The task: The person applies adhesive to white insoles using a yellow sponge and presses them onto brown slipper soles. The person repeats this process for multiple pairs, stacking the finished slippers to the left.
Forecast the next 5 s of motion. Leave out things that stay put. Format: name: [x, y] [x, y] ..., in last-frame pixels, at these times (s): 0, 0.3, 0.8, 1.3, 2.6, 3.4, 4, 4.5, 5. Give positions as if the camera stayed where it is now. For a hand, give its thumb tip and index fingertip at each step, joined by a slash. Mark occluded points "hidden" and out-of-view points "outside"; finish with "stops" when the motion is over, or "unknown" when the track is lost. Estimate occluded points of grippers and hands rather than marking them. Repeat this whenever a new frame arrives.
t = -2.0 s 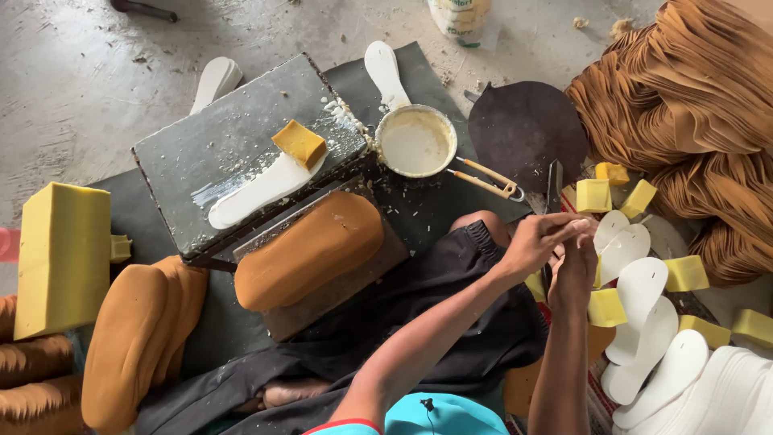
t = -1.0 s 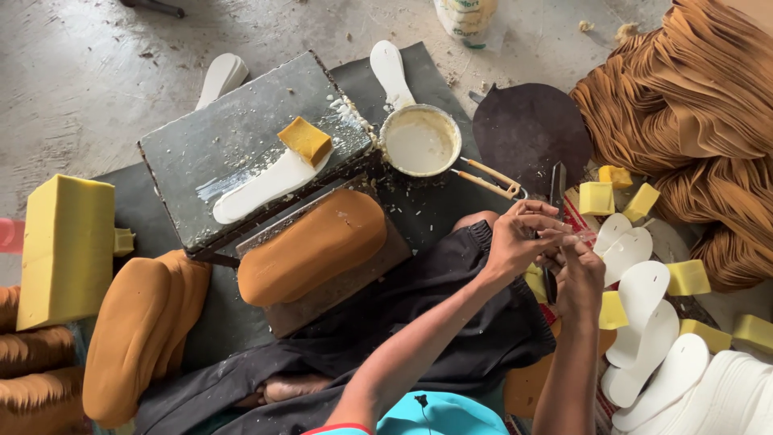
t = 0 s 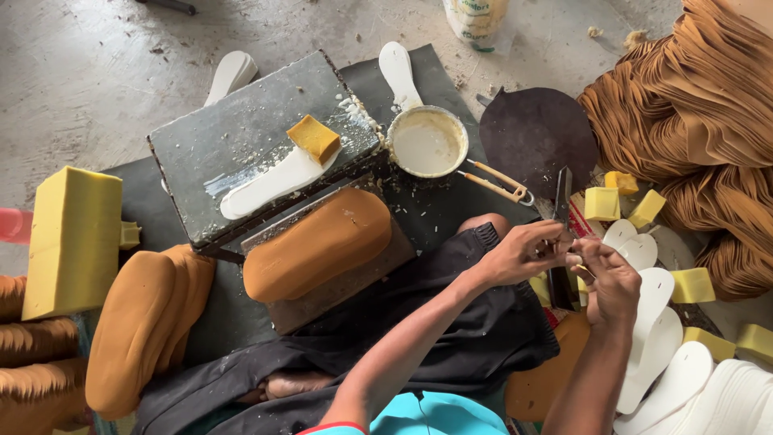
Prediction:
left hand: [574, 264]/[557, 251] [576, 248]/[580, 237] [608, 234]/[615, 198] [584, 213]/[579, 184] [609, 253]/[610, 195] [600, 304]/[578, 231] [595, 328]/[578, 250] [595, 289]/[597, 248] [598, 293]/[603, 260]
right hand: [591, 247]/[587, 244] [621, 242]/[602, 245] [608, 238]/[608, 201] [606, 232]/[578, 201] [608, 238]/[592, 207] [594, 251]/[598, 247] [582, 248]/[581, 245] [601, 246]/[592, 240] [616, 245]/[600, 249]

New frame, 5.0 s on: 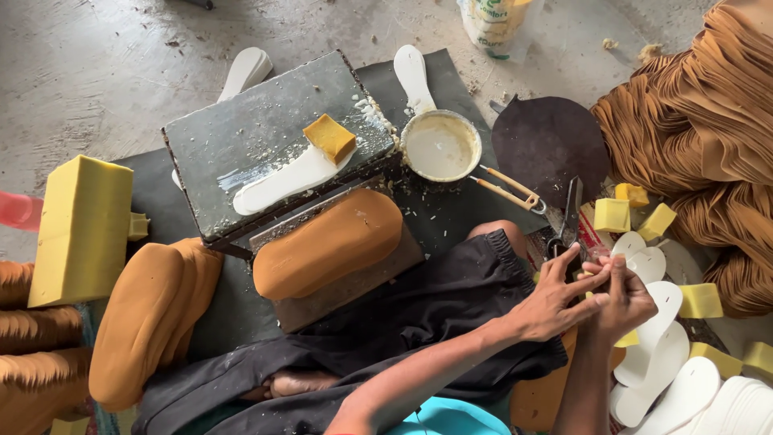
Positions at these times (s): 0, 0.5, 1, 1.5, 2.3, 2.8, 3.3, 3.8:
left hand: [601, 304]/[608, 271] [562, 246]/[578, 271] [593, 288]/[591, 272] [588, 281]/[593, 270] [592, 216]/[605, 201] [577, 359]/[586, 343] [137, 335]/[121, 333] [105, 382]/[95, 393]
right hand: [621, 256]/[605, 260] [593, 261]/[586, 260] [609, 262]/[605, 269] [620, 255]/[619, 241] [585, 330]/[562, 256] [670, 267]/[662, 249] [484, 245]/[471, 258] [456, 252]/[451, 256]

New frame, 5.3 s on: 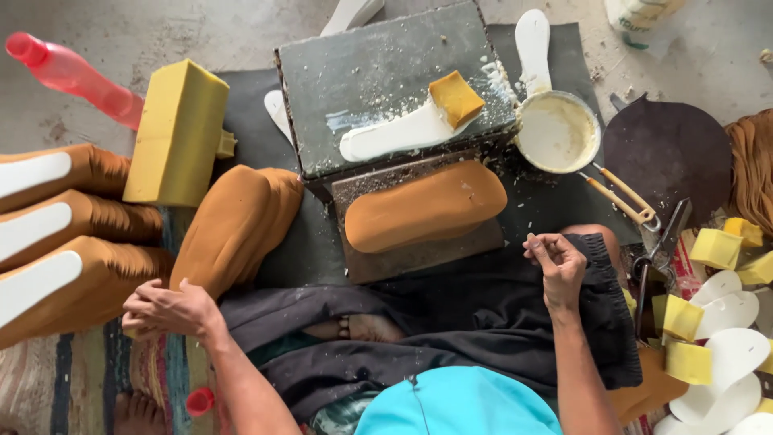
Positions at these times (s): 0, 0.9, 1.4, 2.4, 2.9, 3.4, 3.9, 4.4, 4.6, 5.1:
yellow glue sponge: [455, 99] [587, 109] [574, 120] [438, 90] [470, 88] [483, 90] [398, 149] [401, 119] [376, 135] [482, 66]
left hand: [183, 283]/[169, 285] [363, 160]/[359, 145] [372, 164]/[353, 138] [350, 166]/[365, 150] [351, 170]/[367, 147] [368, 121]/[364, 124] [454, 106]/[490, 65] [378, 74]/[379, 55] [301, 122]/[294, 106] [348, 154]/[338, 120]
right hand: [532, 236]/[530, 239] [583, 131]/[593, 105] [572, 138]/[584, 112] [438, 109]/[428, 98] [475, 109]/[464, 88] [485, 108]/[490, 98] [377, 178]/[380, 169] [400, 152]/[406, 130] [378, 172]/[381, 147] [483, 96]/[499, 75]

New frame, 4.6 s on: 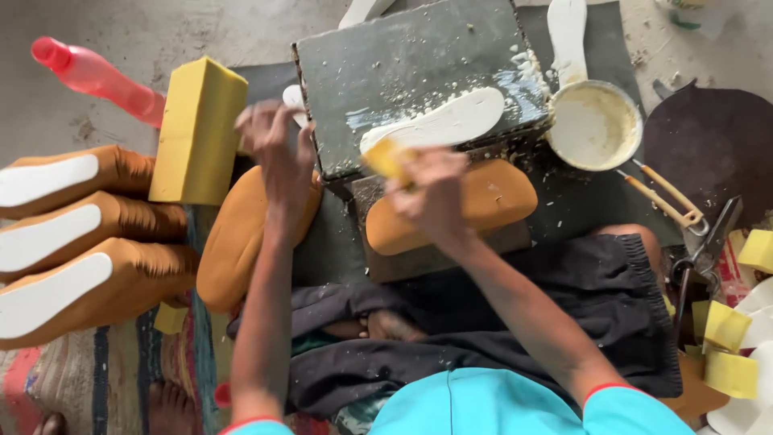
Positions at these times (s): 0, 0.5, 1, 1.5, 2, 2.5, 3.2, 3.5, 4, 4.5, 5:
yellow glue sponge: [386, 160] [506, 83] [498, 87] stops
white insole: [435, 124] [435, 124] [437, 132] [451, 124] [442, 150] [435, 242] [442, 210] [447, 210] [447, 209] [443, 217] [443, 217]
brown slipper sole sheet: [237, 239] [237, 239] [237, 239] [237, 239] [237, 239] [237, 239] [237, 239] [237, 239] [237, 239] [237, 239] [255, 237]
left hand: [311, 132]/[303, 117] [361, 161]/[350, 126] [369, 159]/[361, 132] [397, 122]/[399, 112] [334, 147]/[330, 147] [352, 251]/[347, 245] [374, 226]/[355, 210] [383, 224]/[366, 207] [385, 225]/[370, 207] [365, 224]/[362, 200] [244, 212]/[239, 210]
right hand: [391, 185]/[394, 159] [506, 101]/[524, 78] [573, 185]/[585, 196] [457, 333]/[462, 329] [525, 158]/[565, 121] [497, 245]/[504, 221] [503, 201]/[512, 195] [480, 225]/[478, 204] [470, 231]/[466, 204] [481, 231]/[483, 210] [659, 238]/[679, 242]

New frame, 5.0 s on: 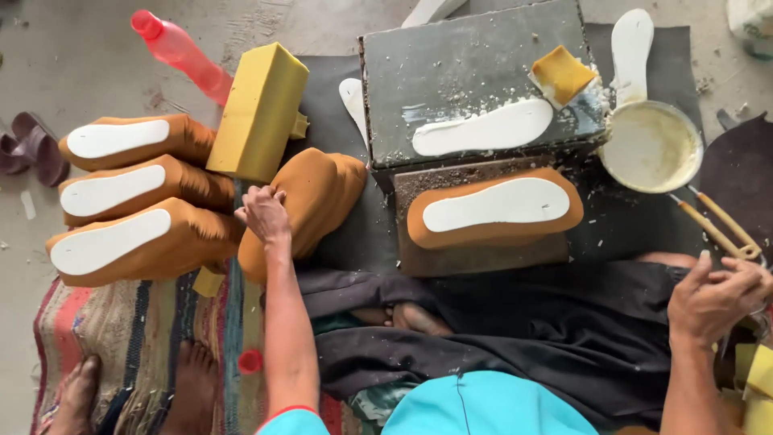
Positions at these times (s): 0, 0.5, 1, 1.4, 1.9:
brown slipper sole sheet: [287, 211] [293, 203] [457, 261] [479, 211] [475, 215]
left hand: [280, 186]/[275, 184] [290, 200]/[293, 182] [392, 301]/[405, 266] [408, 221]/[403, 208] [398, 227]/[394, 216]
right hand: [704, 258]/[726, 266] [670, 269]/[688, 281] [524, 268]/[523, 248] [543, 212]/[550, 203] [536, 212]/[550, 204]

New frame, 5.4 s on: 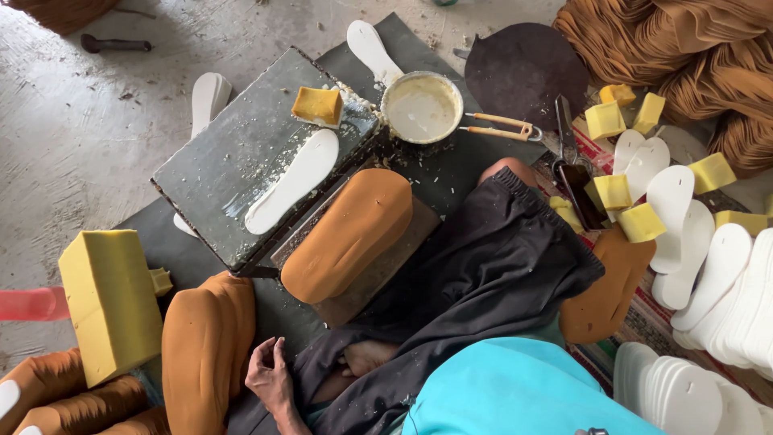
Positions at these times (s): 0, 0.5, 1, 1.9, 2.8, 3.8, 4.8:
stack of white insoles: hidden hidden hidden [496, 280] [492, 278] [240, 429] [289, 188]
left hand: [276, 399]/[269, 397] [273, 370]/[264, 368] [349, 309]/[339, 301] [472, 319]/[430, 262] [478, 315]/[432, 255] [275, 434]/outside [296, 176]/[301, 176]

